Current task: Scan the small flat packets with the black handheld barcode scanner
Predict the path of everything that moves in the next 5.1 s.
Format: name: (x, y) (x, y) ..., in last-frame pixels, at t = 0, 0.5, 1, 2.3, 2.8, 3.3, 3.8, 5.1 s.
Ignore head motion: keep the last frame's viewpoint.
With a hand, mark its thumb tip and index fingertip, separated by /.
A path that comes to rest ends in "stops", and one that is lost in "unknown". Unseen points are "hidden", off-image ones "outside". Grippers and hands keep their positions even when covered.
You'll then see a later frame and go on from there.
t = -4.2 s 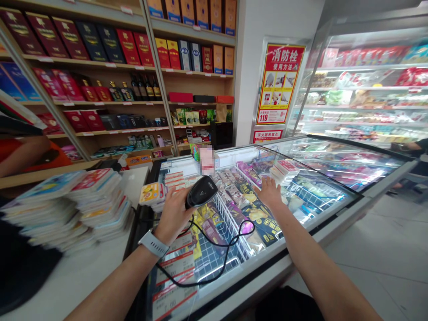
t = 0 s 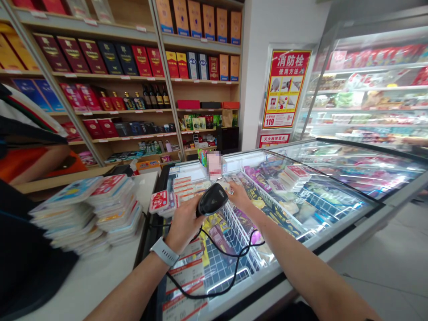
flat packet with yellow label: (225, 186) (226, 187) (233, 184) hidden (251, 178) (253, 172) stops
right hand: (225, 191)/(224, 190) (227, 195)/(227, 193) (238, 190)/(237, 189) unknown

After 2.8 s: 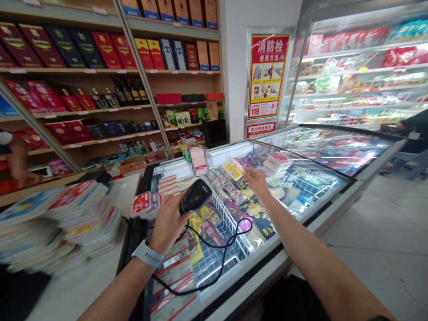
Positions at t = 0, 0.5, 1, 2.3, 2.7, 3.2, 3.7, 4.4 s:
flat packet with yellow label: (234, 169) (236, 163) (233, 163) (232, 163) (233, 163) (250, 157) (261, 169) (261, 171)
right hand: (242, 172)/(242, 171) (244, 168)/(243, 165) (241, 168)/(241, 165) (241, 168)/(241, 165) (241, 168)/(241, 165) (257, 163)/(257, 161) (267, 170)/(268, 171) unknown

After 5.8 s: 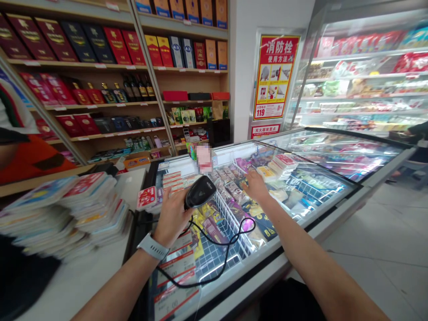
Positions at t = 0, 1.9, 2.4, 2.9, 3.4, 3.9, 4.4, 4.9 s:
flat packet with red label: (147, 197) hidden hidden hidden (222, 197) (224, 194) (225, 188) (227, 187)

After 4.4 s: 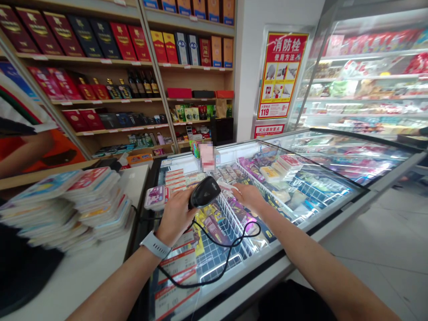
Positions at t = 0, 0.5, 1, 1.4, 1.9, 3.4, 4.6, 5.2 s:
flat packet with red label: (228, 187) (230, 186) (238, 180) (246, 178) hidden (244, 167) stops
right hand: (233, 189)/(234, 189) (238, 192)/(237, 185) (247, 179)/(245, 178) (252, 175)/(252, 171) unknown

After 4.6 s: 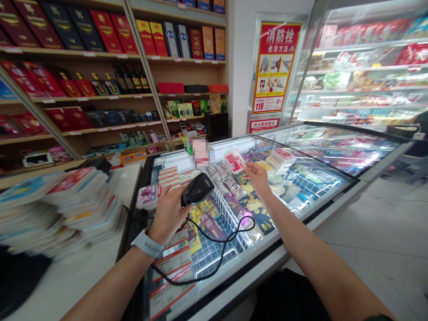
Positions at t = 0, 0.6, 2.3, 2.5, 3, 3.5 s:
flat packet with red label: (235, 161) (235, 162) hidden (262, 165) (258, 165) (258, 165)

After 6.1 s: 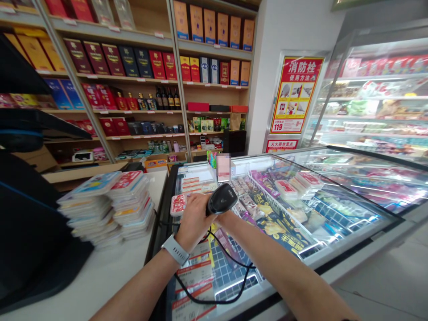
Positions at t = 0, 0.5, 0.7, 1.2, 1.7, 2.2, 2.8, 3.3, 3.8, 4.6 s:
flat packet with purple label: hidden hidden hidden (238, 194) (240, 193) (241, 194) (243, 190) (245, 184) (252, 179) (253, 177)

